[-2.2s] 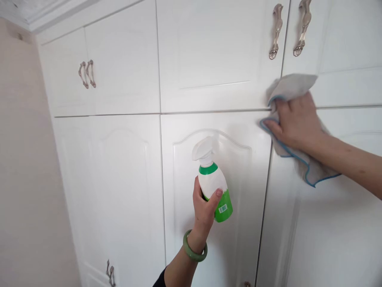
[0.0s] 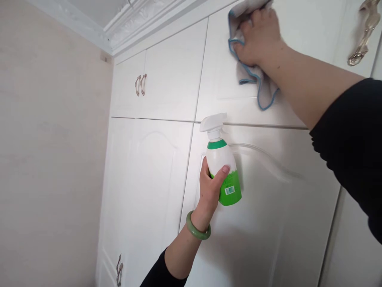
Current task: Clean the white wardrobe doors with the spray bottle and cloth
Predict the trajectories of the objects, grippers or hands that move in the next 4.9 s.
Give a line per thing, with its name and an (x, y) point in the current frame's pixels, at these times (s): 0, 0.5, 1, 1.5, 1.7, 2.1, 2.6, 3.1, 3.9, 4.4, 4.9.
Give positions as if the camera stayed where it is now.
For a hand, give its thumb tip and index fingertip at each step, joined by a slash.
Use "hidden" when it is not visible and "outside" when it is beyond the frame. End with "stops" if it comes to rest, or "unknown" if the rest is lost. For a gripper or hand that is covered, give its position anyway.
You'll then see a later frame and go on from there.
green and white spray bottle: (222, 165) (225, 167) (222, 170) (220, 169) (211, 173) (198, 184) (222, 201) (218, 210) (232, 207) (234, 211) (249, 213)
grey cloth with blue trim: (253, 57) (307, 55) (252, 63) (213, 68) (209, 73) (207, 105) (276, 147) (312, 102) (269, 131) (360, 95) (336, 139)
left hand: (228, 163)/(221, 158) (232, 166)/(224, 159) (226, 167)/(223, 160) (223, 166)/(221, 160) (214, 170)/(212, 164) (199, 184)/(195, 171) (225, 200)/(215, 179) (221, 209)/(213, 190) (235, 207)/(224, 186) (237, 209)/(226, 188) (251, 210)/(242, 190)
right hand: (231, 45)/(248, 38) (274, 36)/(296, 11) unknown

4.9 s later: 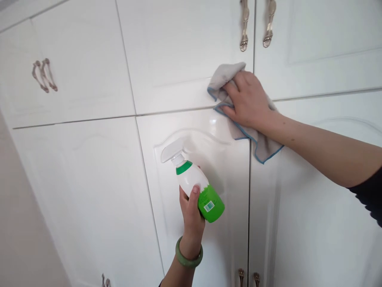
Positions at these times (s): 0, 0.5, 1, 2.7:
green and white spray bottle: (197, 185) (207, 189) (263, 203) (221, 177)
grey cloth with blue trim: (245, 113) (294, 208) (369, 268) hidden
left hand: (195, 182)/(193, 169) (207, 187)/(202, 172) (264, 203)/(265, 181) (219, 174)/(221, 164)
right hand: (219, 106)/(220, 85) (277, 197)/(271, 195) (329, 176)/(314, 173) unknown

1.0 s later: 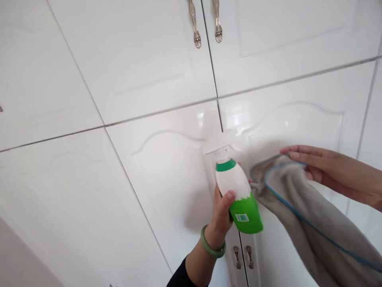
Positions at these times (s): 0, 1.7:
green and white spray bottle: (235, 190) (196, 175)
left hand: (232, 191)/(239, 169) (191, 173)/(197, 161)

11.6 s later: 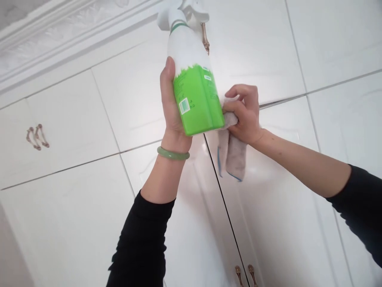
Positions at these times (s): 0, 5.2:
grey cloth with blue trim: (232, 143) (310, 126)
small white wardrobe door with metal handle: (254, 44) (242, 77)
right hand: (215, 116)/(220, 114) (290, 107)/(280, 98)

